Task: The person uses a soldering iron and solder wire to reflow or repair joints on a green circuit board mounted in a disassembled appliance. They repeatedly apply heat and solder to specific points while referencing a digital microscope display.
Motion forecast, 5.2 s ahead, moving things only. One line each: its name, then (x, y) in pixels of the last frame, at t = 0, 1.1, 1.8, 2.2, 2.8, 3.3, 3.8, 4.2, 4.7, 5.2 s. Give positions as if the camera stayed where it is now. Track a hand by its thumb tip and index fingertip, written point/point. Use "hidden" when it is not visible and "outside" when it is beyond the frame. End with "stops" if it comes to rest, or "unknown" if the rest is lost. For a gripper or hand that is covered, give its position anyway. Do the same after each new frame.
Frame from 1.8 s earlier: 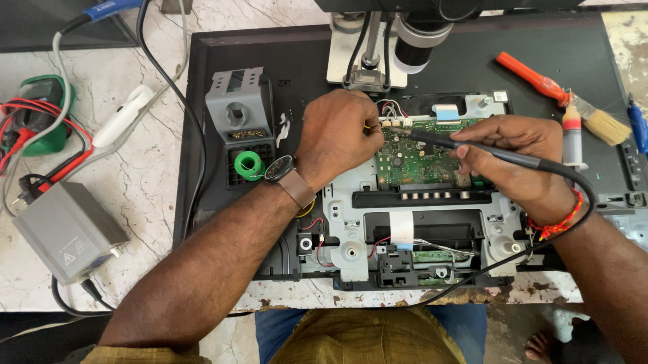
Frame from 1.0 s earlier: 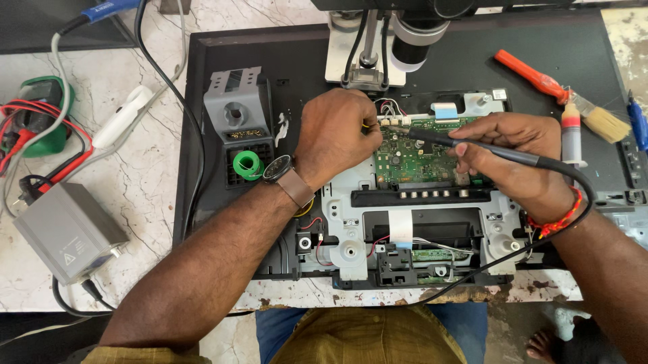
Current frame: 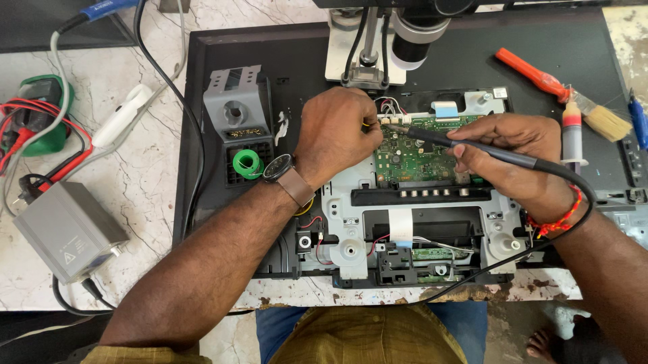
soldering iron: (475, 147) (474, 148) (475, 146) (474, 144) (476, 143) (478, 142) (487, 137) (487, 137) (490, 138) (500, 137)
right hand: (463, 149)/(457, 138) (461, 149)/(457, 138) (464, 148)/(458, 138) (466, 143)/(458, 133) (462, 140)/(457, 131) (461, 138)/(455, 129) (475, 135)/(467, 126) (477, 137)/(466, 128) (477, 133)/(466, 124) (483, 130)/(473, 121)

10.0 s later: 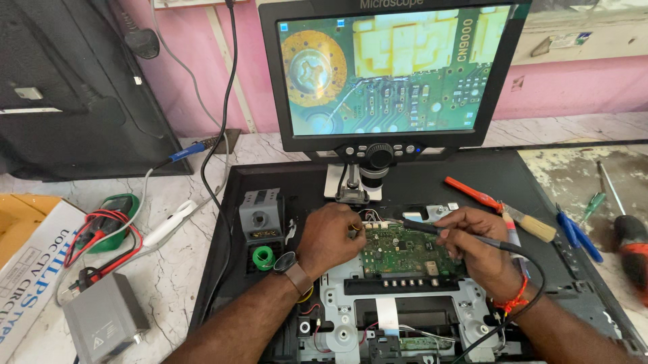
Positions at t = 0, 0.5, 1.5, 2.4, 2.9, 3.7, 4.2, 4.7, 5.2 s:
left hand: (361, 235)/(358, 233) (362, 237)/(357, 235) (383, 210)/(354, 200) (386, 169)/(370, 150) (381, 170)/(373, 151) stops

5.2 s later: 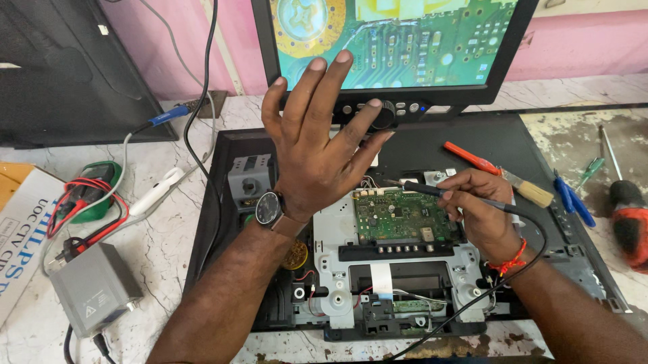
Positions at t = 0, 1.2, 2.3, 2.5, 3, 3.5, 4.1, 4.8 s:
soldering iron: (457, 196) (455, 199) (444, 209) (446, 210) (445, 207) (443, 206) (440, 205) (437, 205)
left hand: (384, 132)/(376, 106) (356, 202)/(349, 190) (353, 204)/(349, 203) (355, 203)/(352, 200) (352, 204)/(350, 201) (359, 208)/(357, 202) (353, 204)/(348, 201) (355, 202)/(352, 200)
right hand: (445, 187)/(438, 180) (447, 196)/(440, 188) (434, 209)/(428, 199) (435, 210)/(427, 200) (432, 206)/(423, 197) (431, 205)/(421, 198) (427, 205)/(417, 197) (422, 206)/(413, 195)

